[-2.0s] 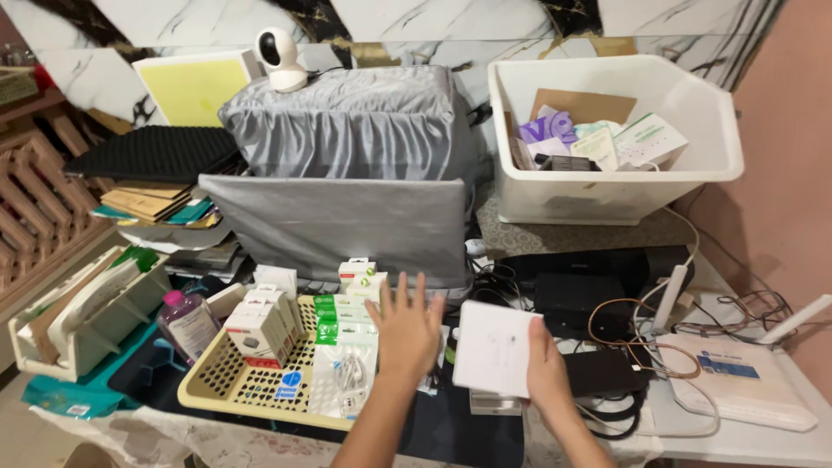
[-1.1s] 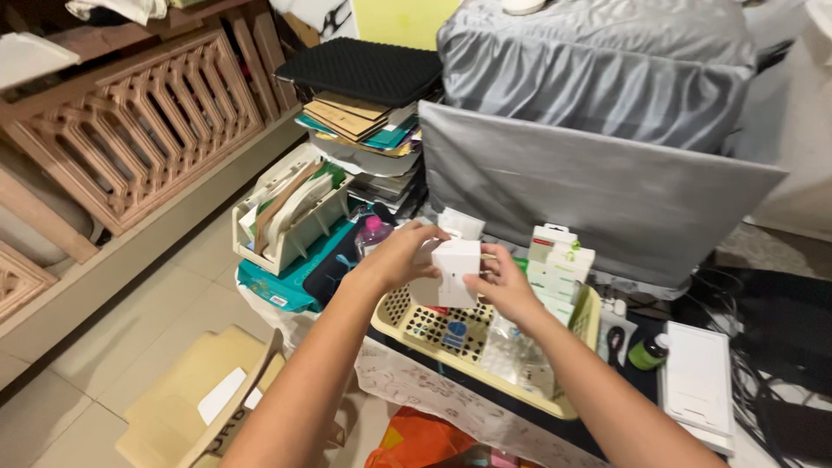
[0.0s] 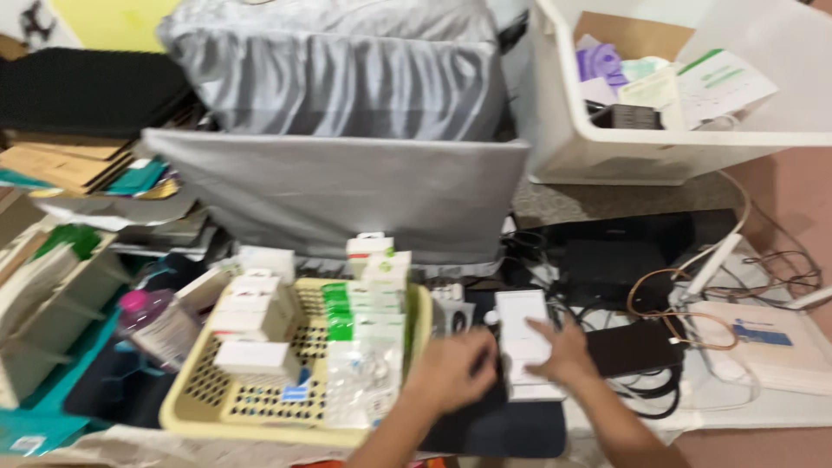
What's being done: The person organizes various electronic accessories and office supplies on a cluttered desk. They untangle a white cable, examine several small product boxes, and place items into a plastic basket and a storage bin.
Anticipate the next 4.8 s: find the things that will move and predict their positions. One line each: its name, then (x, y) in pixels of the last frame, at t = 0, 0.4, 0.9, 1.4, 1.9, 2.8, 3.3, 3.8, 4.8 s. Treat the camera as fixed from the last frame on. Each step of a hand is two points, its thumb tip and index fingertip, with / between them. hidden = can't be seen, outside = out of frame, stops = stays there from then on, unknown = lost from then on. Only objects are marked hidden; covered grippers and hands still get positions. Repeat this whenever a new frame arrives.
white phone box tray with coiled cable: (525, 341) (525, 341) (531, 348) (557, 339) (585, 337) (631, 343) (619, 329) (604, 341) (612, 343)
white phone box lid with phone picture: hidden hidden hidden hidden (549, 315) (526, 349) (553, 382) (553, 382) (523, 352)
white square paper insert: (529, 356) (578, 317) (559, 313) hidden hidden hidden hidden (605, 289) (605, 311)
left hand: (490, 362)/(487, 353) (511, 365)/(500, 363) (527, 384)/(507, 383) (541, 349)/(537, 353) (553, 330)/(571, 331) (567, 345)/(575, 319) (557, 296)/(564, 296) (603, 285)/(593, 266) (561, 379)/(542, 379)
right hand: (528, 367)/(529, 319) (574, 330)/(580, 319) (547, 362)/(559, 341) (579, 345)/(584, 327) (616, 308)/(605, 303) (660, 328)/(656, 319) (651, 316)/(644, 303) (634, 311)/(628, 289) (641, 321)/(638, 303)

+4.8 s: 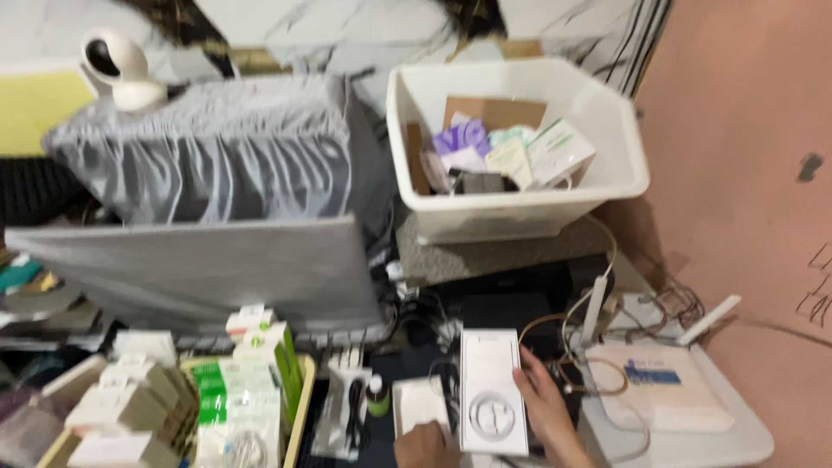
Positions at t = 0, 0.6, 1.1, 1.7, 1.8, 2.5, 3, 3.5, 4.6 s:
white phone box tray with coiled cable: (493, 390) (477, 383) (469, 439) hidden hidden hidden hidden hidden hidden
white phone box lid with phone picture: (421, 407) (405, 352) (459, 369) (464, 386) (471, 389) (482, 382) (461, 350) (460, 356) (341, 367)
left hand: (457, 433)/(441, 435) (371, 349)/(374, 350) (449, 364)/(437, 355) (452, 383)/(441, 356) (453, 385)/(444, 366) (469, 351)/(464, 342) (427, 342)/(464, 326) (426, 343)/(461, 330) (268, 382)/(265, 350)
right hand: (514, 365)/(518, 346) (500, 359)/(505, 345) (497, 357)/(483, 352) (487, 348)/(497, 335) (491, 342)/(499, 334) (498, 333)/(493, 344) (438, 361)/(476, 307) (438, 362)/(462, 310) (381, 351)/(396, 336)

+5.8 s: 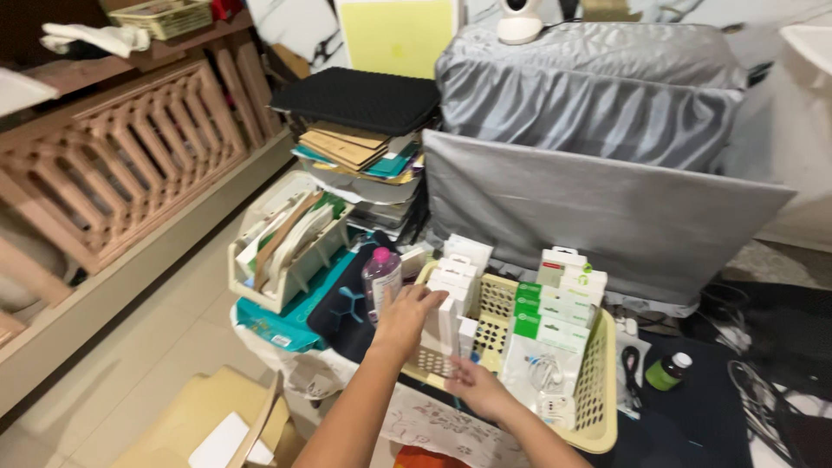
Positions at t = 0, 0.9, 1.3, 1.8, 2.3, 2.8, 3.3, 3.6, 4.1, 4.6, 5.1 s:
bundled black cable: (630, 374) (621, 361) (620, 362) (730, 388) (660, 301) (429, 320) (364, 334) (347, 328) (269, 289) (298, 322) (396, 365)
red and white product box: hidden hidden hidden hidden (270, 237) (270, 237) (270, 237) (270, 237) (283, 246) (275, 232) (391, 346)
white packet with green header: hidden hidden hidden hidden hidden hidden hidden hidden hidden (224, 239) (165, 270)
left hand: (413, 325)/(445, 295) (636, 401)/(633, 399) (625, 407)/(625, 383) (754, 373)/(719, 367) (664, 294)/(653, 279) (421, 331)/(429, 313) (364, 331)/(368, 322) (335, 302)/(352, 311) (242, 262)/(250, 250) (208, 240)/(211, 221) (314, 371)/(324, 313)
right hand: (446, 380)/(447, 359) (720, 418)/(711, 400) (757, 450)/(742, 435) (745, 405)/(720, 385) (659, 353)/(644, 314) (418, 365)/(429, 332) (348, 359)/(361, 335) (325, 337)/(337, 329) (252, 295)/(274, 281) (277, 306)/(302, 312) (340, 367)/(385, 375)

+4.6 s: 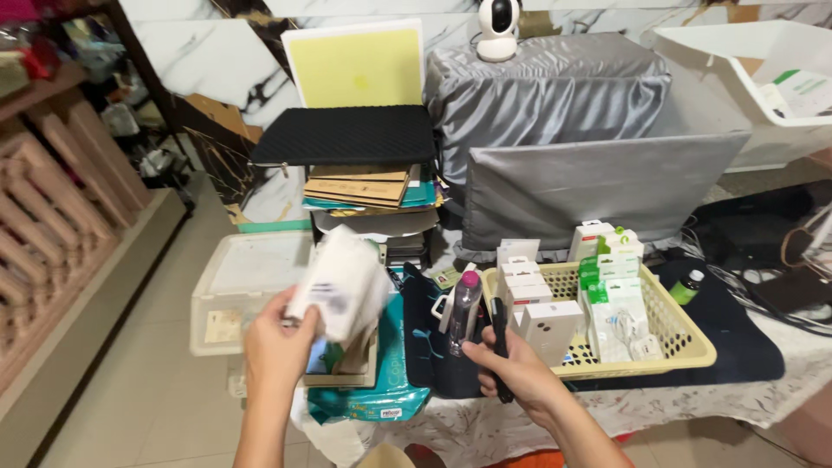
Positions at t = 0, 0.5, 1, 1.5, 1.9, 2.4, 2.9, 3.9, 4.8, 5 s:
bundled black cable: (501, 348) (664, 330) (760, 363) (739, 349) (745, 340) (776, 333) (717, 320) (781, 293) hidden hidden
red and white product box: (335, 286) (570, 338) (655, 351) (664, 367) (681, 352) (681, 350) (645, 337) (663, 334) (654, 336) (694, 349)
white packet with green header: (370, 296) (371, 347) (371, 347) hidden hidden hidden hidden hidden hidden hidden
left hand: (315, 312)/(297, 291) (587, 375)/(563, 319) (688, 337)/(674, 311) (778, 403)/(753, 357) (779, 371)/(787, 355) (776, 377)/(758, 347) (713, 369)/(667, 311) (748, 360)/(686, 303) (734, 371)/(677, 312) (782, 385)/(740, 318)
right hand: (466, 344)/(483, 341) (598, 362)/(650, 347) (731, 347)/(707, 333) (711, 402)/(711, 341) (706, 384)/(736, 352) (719, 358)/(762, 348) (690, 346)/(713, 307) (794, 295)/(770, 281) (800, 360)/(752, 282) (780, 417)/(721, 305)

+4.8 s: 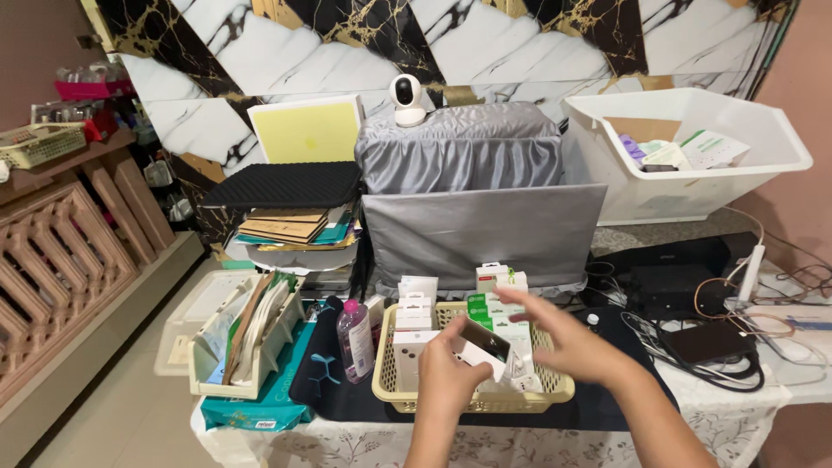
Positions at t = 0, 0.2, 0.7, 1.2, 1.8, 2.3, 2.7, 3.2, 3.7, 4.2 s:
red and white product box: (481, 351) (505, 361) (500, 351) (501, 366) (508, 389) (516, 391) (522, 386) (515, 382) (507, 382) (497, 377)
left hand: (486, 369)/(461, 320) (497, 376)/(489, 322) (493, 320)/(488, 286) (472, 313)/(474, 325) (486, 343)/(483, 340) (494, 342)/(497, 349) (487, 354)/(501, 335) (469, 346)/(484, 341) (471, 348)/(486, 347) (493, 377)/(481, 331)
right hand: (532, 359)/(492, 290) (519, 412)/(491, 314) (479, 380)/(518, 300) (503, 339)/(508, 322) (502, 353)/(504, 318) (521, 348)/(514, 336) (535, 335)/(528, 329) (516, 337)/(517, 316) (510, 344)/(491, 334) (515, 340)/(510, 344)

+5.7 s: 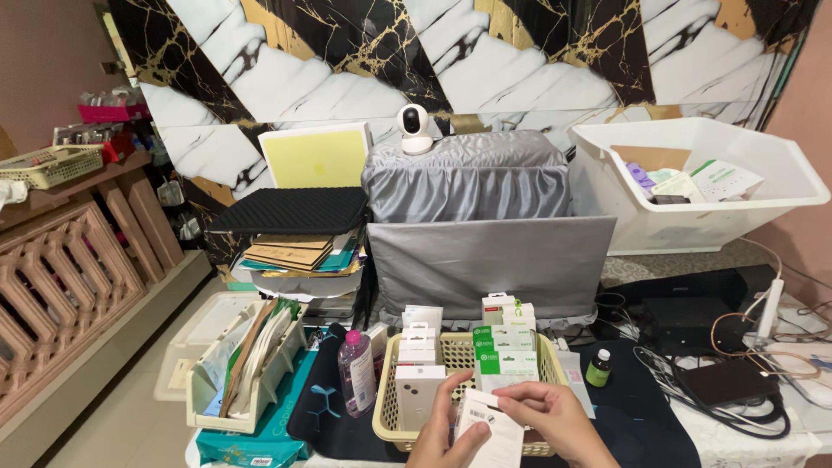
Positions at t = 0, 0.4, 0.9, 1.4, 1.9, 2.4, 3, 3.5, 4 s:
red and white product box: (489, 430) (486, 430) (497, 418) (506, 433) (469, 382) (417, 362) (401, 390) (406, 403) (402, 390)
left hand: (483, 426)/(464, 372) (479, 418)/(467, 389) (483, 403)/(465, 383) (491, 433)/(491, 415) (452, 347)/(444, 330) (389, 362)/(401, 363) (399, 400)/(408, 378) (414, 411)/(405, 367) (404, 385)/(398, 352)
right hand: (506, 403)/(496, 397) (501, 411)/(494, 407) (501, 430)/(498, 380) (494, 434)/(511, 387) (461, 395)/(486, 319) (435, 386)/(432, 362) (434, 430)/(440, 413) (441, 444)/(441, 419) (451, 411)/(451, 400)

